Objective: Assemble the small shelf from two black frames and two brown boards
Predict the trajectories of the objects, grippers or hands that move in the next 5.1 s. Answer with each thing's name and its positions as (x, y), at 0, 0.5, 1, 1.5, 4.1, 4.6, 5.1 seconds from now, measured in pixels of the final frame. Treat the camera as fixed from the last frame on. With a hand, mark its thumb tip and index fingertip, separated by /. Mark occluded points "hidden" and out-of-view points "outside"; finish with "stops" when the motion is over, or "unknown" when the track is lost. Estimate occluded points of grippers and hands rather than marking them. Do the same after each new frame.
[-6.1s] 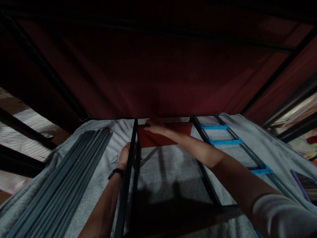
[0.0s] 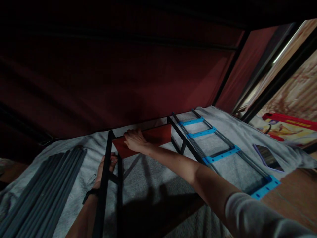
right hand: (125, 142)/(126, 138) (128, 137)/(124, 134) (129, 137)/(125, 135) (130, 137)/(124, 134) (190, 144)/(183, 135) unknown

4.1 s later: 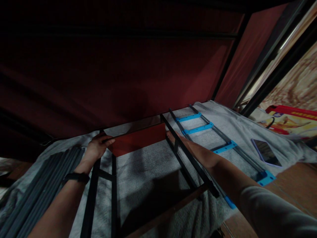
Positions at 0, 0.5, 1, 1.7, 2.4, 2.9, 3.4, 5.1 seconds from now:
left hand: (113, 140)/(112, 139) (113, 140)/(112, 139) (114, 139)/(113, 140) (114, 140)/(115, 140) (110, 146)/(108, 141) (108, 150)/(107, 143) stops

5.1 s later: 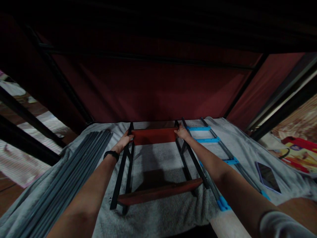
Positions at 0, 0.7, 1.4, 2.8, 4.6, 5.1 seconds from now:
small screw: hidden hidden (110, 158) (113, 144) hidden (127, 133)
left hand: (135, 137)/(134, 131) (135, 137)/(135, 131) (109, 159)/(110, 158) (116, 147)/(116, 144) unknown
right hand: (174, 131)/(179, 123) (175, 131)/(175, 128) stops

